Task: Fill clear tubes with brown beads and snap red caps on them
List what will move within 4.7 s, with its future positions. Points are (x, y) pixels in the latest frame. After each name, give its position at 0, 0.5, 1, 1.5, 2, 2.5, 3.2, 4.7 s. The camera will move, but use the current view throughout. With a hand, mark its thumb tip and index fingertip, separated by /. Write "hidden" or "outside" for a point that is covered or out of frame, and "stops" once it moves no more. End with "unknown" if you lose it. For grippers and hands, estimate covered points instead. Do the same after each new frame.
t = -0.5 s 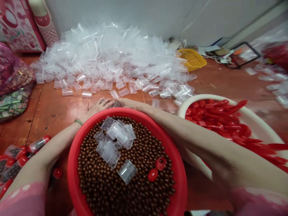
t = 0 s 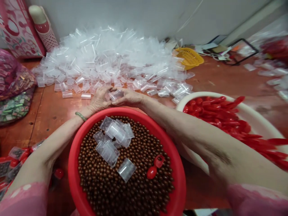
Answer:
clear plastic tube: hidden hidden hidden hidden hidden (138, 162) (148, 191) hidden
handful of clear tubes: (116, 95) (127, 120) (124, 136) (128, 131) (123, 136) (114, 135) stops
left hand: (115, 101)/(113, 88) (124, 127)/(129, 113) (119, 153)/(122, 134) (121, 141)/(120, 138) (122, 146)/(123, 144) (124, 168)/(128, 148) (104, 191)/(107, 176) (104, 174)/(107, 175)
right hand: (114, 104)/(110, 92) (127, 135)/(116, 118) (133, 139)/(123, 116) (146, 134)/(140, 116) (134, 152)/(125, 134) (133, 178)/(129, 146) (151, 202)/(141, 174) (127, 174)/(120, 175)

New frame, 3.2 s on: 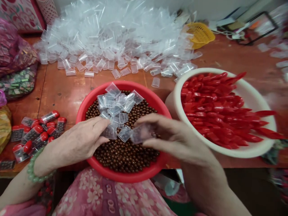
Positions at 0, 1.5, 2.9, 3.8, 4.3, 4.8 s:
red flip-top cap: (151, 129) (151, 129) (151, 129) (136, 119) (134, 117) (139, 105)
clear plastic tube: (109, 130) hidden (115, 131) (114, 133) (112, 133) (113, 126)
clear plastic tube: (142, 134) hidden (124, 136) hidden hidden (123, 140)
left hand: (106, 140)/(109, 131) (106, 137)/(108, 140) (115, 138)/(121, 125) (126, 145)/(118, 130) (121, 137)/(117, 131) (124, 134)/(122, 128)
right hand: (144, 140)/(138, 124) (126, 137)/(119, 139) (131, 141)/(124, 131) (135, 123)/(130, 120) (130, 120)/(123, 108) (134, 105)/(134, 91)

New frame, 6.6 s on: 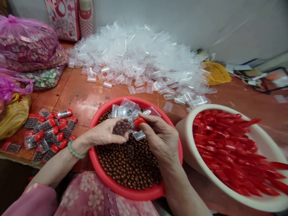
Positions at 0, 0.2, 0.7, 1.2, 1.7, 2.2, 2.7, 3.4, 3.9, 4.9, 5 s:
red flip-top cap: (140, 121) (138, 119) (128, 119) (133, 121) (134, 120) (137, 113) (132, 114) (123, 115) (120, 116) (115, 119) (114, 120)
clear plastic tube: (122, 127) (121, 129) (121, 130) (116, 125) (115, 123) (121, 124) (119, 126) (122, 127) (121, 127) (114, 130) (112, 130)
left hand: (130, 142)/(130, 134) (127, 145)/(129, 136) (129, 140)/(127, 138) (127, 132)/(125, 130) (127, 132)/(124, 129) (130, 129)/(133, 126) (127, 137)/(132, 124) (127, 139)/(134, 131) (127, 135)/(132, 128) (114, 105)/(127, 121) (116, 108)/(125, 120)
right hand: (138, 124)/(139, 115) (137, 121)/(137, 112) (127, 119)/(128, 115) (133, 121)/(134, 118) (134, 121)/(134, 118) (138, 114)/(139, 109) (133, 114)/(135, 110) (121, 113)/(122, 111) (121, 115)/(121, 113) (107, 133)/(112, 116) (106, 133)/(111, 116)

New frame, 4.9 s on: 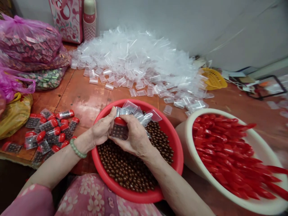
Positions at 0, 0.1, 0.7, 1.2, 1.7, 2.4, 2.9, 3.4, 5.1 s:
red flip-top cap: (120, 121) (118, 122) hidden hidden (60, 128) (60, 128) hidden hidden hidden
clear plastic tube: (119, 131) (117, 132) hidden hidden (58, 137) (58, 137) hidden hidden hidden
clear plastic tube: hidden hidden hidden (134, 152) (135, 144) (127, 150) (124, 145) (122, 144) (136, 142)
handful of red caps: hidden hidden hidden hidden hidden hidden hidden (228, 165) (149, 137)
right hand: (110, 134)/(116, 118) (109, 135)/(114, 118) (115, 142)/(106, 131) (133, 160)/(130, 145) (138, 150)/(133, 143) (133, 154)/(124, 147) (206, 146)/(233, 135) (209, 157)/(232, 150) (181, 162)/(186, 152)

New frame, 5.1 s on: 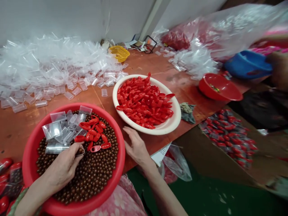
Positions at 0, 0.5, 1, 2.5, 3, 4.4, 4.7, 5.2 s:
clear plastic tube: (80, 152) (79, 153) (81, 155) (56, 164) (54, 162) (67, 159) (63, 157) (56, 161)
red flip-top cap: hidden hidden hidden (98, 141) (89, 140) (80, 146) (73, 155) (74, 144)
left hand: (82, 153)/(83, 155) (82, 155)/(85, 149) (82, 158)/(85, 156) (61, 170)/(66, 162) (59, 168)/(65, 155) (75, 159)/(71, 157) (73, 158)/(68, 156) (63, 168)/(65, 155)
right hand: (122, 138)/(121, 128) (107, 124)/(103, 116) (117, 138)/(116, 135) (90, 148)/(89, 138) (84, 147)/(82, 144) (78, 147)/(76, 132) (75, 155)/(66, 144) (74, 147)/(68, 137)

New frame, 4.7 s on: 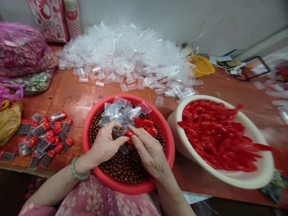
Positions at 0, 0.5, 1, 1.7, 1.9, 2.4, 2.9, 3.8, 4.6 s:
clear plastic tube: (119, 132) (117, 132) (119, 139) (124, 144) (122, 142) (115, 135) (116, 135) (115, 136) (113, 131)
red flip-top cap: (130, 136) (139, 128) (139, 119) (134, 115) (132, 118) (131, 127) (127, 128) (131, 127) (126, 122)
left hand: (129, 138)/(124, 134) (126, 141)/(125, 132) (115, 149)/(132, 134) (132, 147)/(131, 142) (134, 150)/(131, 143) (127, 144)/(123, 137) (128, 141)/(125, 136) (124, 145)/(123, 138) (123, 138)/(124, 134)
right hand: (133, 137)/(127, 123) (138, 130)/(134, 118) (137, 120)/(137, 113) (134, 117)/(134, 111) (132, 120)/(133, 114) (129, 129)/(130, 122) (126, 130)/(125, 123) (129, 128)/(129, 121) (125, 124)/(126, 116)

